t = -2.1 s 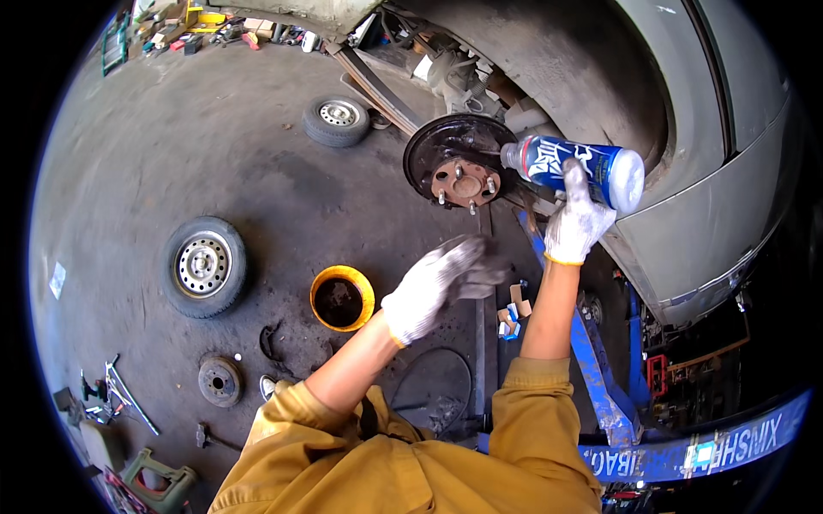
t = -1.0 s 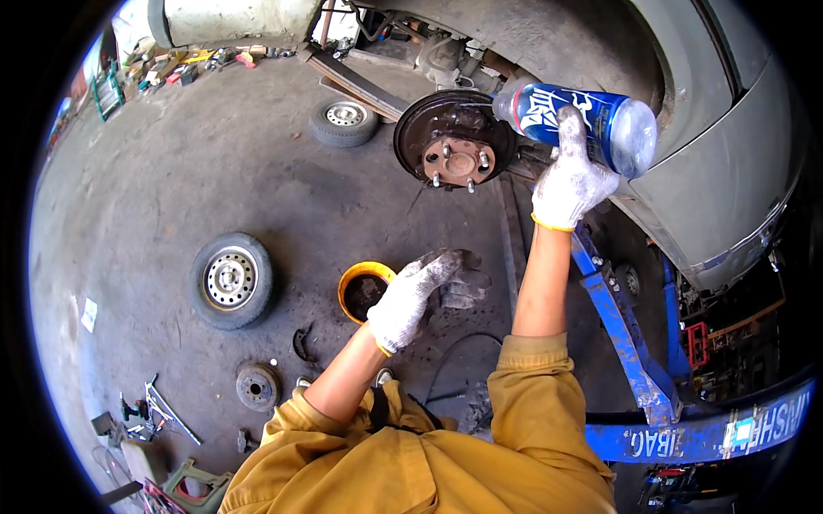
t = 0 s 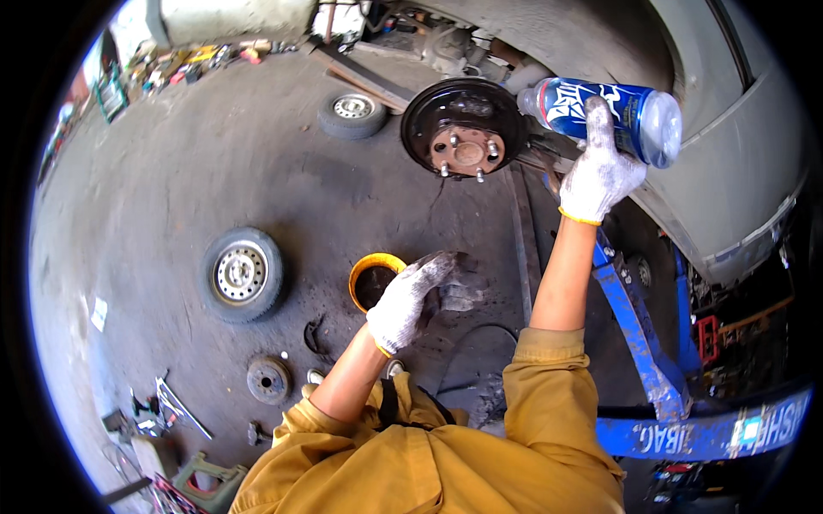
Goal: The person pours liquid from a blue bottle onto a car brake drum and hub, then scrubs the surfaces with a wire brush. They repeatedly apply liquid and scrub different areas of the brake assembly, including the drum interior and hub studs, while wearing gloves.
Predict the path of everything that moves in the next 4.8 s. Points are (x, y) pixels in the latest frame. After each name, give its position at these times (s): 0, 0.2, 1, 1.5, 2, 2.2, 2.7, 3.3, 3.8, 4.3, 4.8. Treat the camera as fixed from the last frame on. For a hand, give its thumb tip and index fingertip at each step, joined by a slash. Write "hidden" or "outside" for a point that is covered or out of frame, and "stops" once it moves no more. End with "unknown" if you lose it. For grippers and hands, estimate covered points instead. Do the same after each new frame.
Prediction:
blue-labelled plastic bottle: (599, 116) (613, 118) (617, 127) (613, 159) (605, 126) (599, 121) (561, 99) (456, 207) (420, 247) (378, 166) (387, 164)
left hand: (441, 263)/(462, 260) (450, 264)/(472, 262) (460, 266)/(482, 265) (490, 245)/(511, 249) (489, 195)/(512, 198) (482, 191)/(504, 194) (454, 192)/(475, 194) (414, 183)/(462, 189) (432, 237)/(433, 242) (398, 159)/(407, 165) (407, 155)/(420, 156)
right hand: (591, 102)/(617, 103) (604, 106)/(630, 106) (601, 113)/(626, 119) (607, 144)/(629, 150) (610, 114)/(625, 118) (605, 111)/(620, 115) (561, 86)/(578, 87) (446, 218)/(496, 192) (419, 277)/(407, 273) (379, 172)/(367, 160) (392, 166)/(369, 154)

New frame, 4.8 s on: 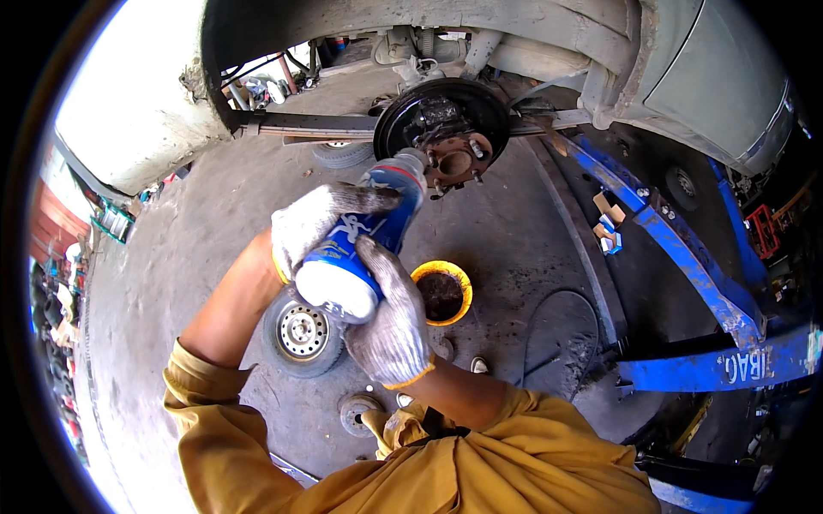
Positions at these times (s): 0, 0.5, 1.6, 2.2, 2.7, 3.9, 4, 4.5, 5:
blue-labelled plastic bottle: (364, 235) (334, 247) (425, 278) (548, 239) (549, 231) (566, 209) (578, 200) (571, 186) (569, 169)
left hand: (378, 217)/(395, 206) (354, 232)/(370, 226) (426, 260)/(434, 259) (542, 218)/(543, 229) (544, 211)/(540, 218) (550, 193)/(556, 196) (561, 189)/(563, 191) (551, 187)/(550, 183) (558, 164)/(548, 171)
right hand: (366, 242)/(343, 232) (335, 247)/(320, 242) (432, 290)/(419, 289) (574, 253)/(554, 251) (574, 240)/(554, 243) (588, 233)/(584, 205) (590, 225)/(600, 191) (589, 207)/(593, 174) (586, 187)/(590, 150)

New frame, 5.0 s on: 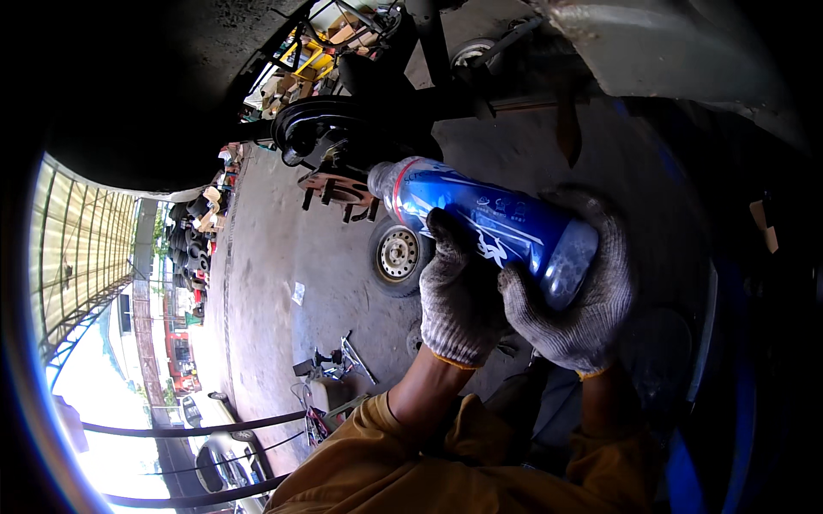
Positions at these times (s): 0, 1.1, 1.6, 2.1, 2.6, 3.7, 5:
blue-labelled plastic bottle: (486, 225) (385, 342) (350, 324) (337, 282) (349, 293) (345, 242) (300, 296)
wooden-handled brush: (566, 113) (566, 113) (566, 113) (566, 113) (575, 93) (334, 158) (352, 157)
left hand: (428, 222)/(500, 202) (388, 360)/(405, 335) (345, 337)/(364, 318) (323, 297)/(352, 265) (358, 304)/(361, 285) (330, 252)/(344, 227) (286, 314)/(315, 275)
right hand: (509, 274)/(559, 184) (394, 195)/(396, 216) (341, 163)/(374, 164) (437, 253)/(466, 242) (612, 174)/(574, 112) (332, 188)/(352, 152) (365, 72)/(366, 109)

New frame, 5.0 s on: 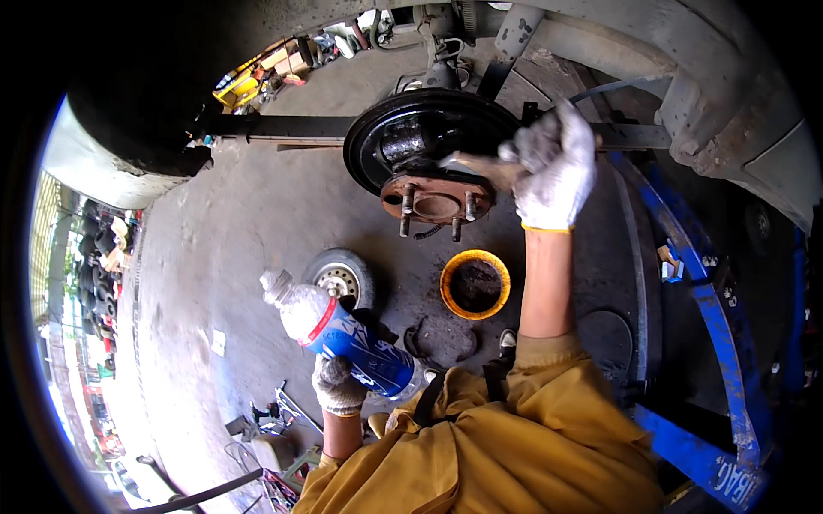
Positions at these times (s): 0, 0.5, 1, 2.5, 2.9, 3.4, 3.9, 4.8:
blue-labelled plastic bottle: (345, 338) (364, 325) (332, 341) (360, 357) (360, 363) (360, 359) (354, 355) (359, 343)
wooden-handled brush: (491, 170) (290, 159) (478, 161) (523, 250) (501, 264) (485, 249) (524, 249) (497, 254)
left hand: (339, 363)/(352, 311) (354, 345)/(375, 301) (319, 356)/(338, 315) (352, 379)/(362, 323) (354, 376)/(360, 330) (358, 377)/(363, 334) (349, 372)/(358, 330) (355, 359)/(370, 322)
right hand: (559, 104)/(546, 133) (287, 159)/(310, 161) (547, 67)/(545, 105) (591, 232)/(577, 244) (551, 265)/(534, 270) (511, 256)/(512, 245) (517, 239)/(541, 222) (491, 227)/(508, 212)

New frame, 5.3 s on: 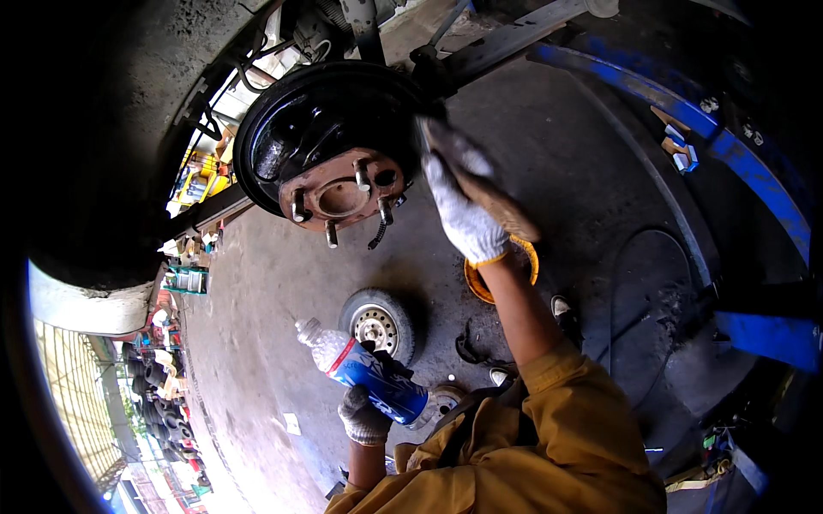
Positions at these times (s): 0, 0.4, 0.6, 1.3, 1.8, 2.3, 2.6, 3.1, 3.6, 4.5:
blue-labelled plastic bottle: (365, 373) (366, 376) (365, 376) (353, 396) (337, 393) (305, 389) (303, 387) (303, 395) (308, 394) (314, 409)
wooden-handled brush: (463, 173) (462, 209) (463, 153) (384, 247) (378, 236) (386, 234) (390, 234) (390, 238) (350, 233) (319, 253)
left hand: (358, 394)/(370, 346) (355, 393)/(378, 352) (353, 394)/(374, 351) (338, 408)/(355, 365) (322, 402)/(343, 359) (289, 395)/(311, 359) (284, 395)/(308, 360) (286, 401)/(309, 367) (289, 399)/(314, 365) (297, 413)/(320, 384)
right hand: (430, 159)/(430, 131) (436, 198)/(433, 171) (431, 160)/(432, 134) (390, 232)/(389, 218) (378, 222)/(386, 202) (395, 209)/(409, 195) (386, 213)/(403, 201) (395, 218)/(400, 206) (341, 217)/(349, 201) (313, 233)/(302, 222)

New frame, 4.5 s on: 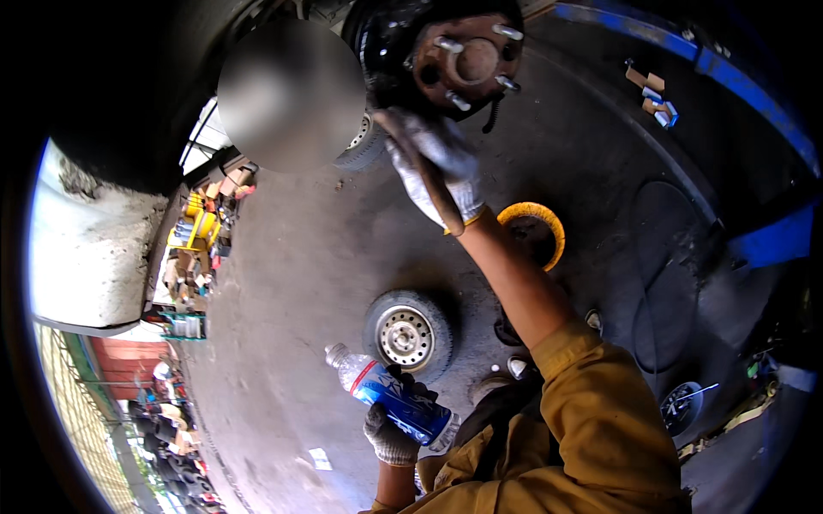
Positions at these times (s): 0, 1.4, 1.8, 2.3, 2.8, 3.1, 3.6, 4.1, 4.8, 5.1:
blue-labelled plastic bottle: (395, 400) (385, 406) (381, 407) (386, 401) (381, 404) (374, 405) (370, 406) (378, 411) (373, 407) (369, 418)
wooden-handled brush: (414, 157) (434, 126) (417, 112) (395, 111) (409, 121) (391, 26) (436, 147) (420, 147) (468, 157) (520, 139)
left hand: (374, 409)/(394, 366) (368, 422)/(389, 381) (365, 420)/(386, 378) (367, 415)/(388, 375) (362, 416)/(382, 375) (356, 419)/(380, 375) (354, 421)/(373, 376) (362, 423)/(377, 381) (354, 420)/(373, 376) (354, 432)/(366, 388)
right hand: (404, 138)/(398, 116) (402, 127)/(396, 102) (386, 113)/(382, 87) (370, 113)/(366, 84) (385, 121)/(385, 103) (351, 29)/(351, 18) (436, 152)/(413, 129) (410, 139)/(394, 118) (470, 158)/(458, 137) (513, 133)/(511, 119)

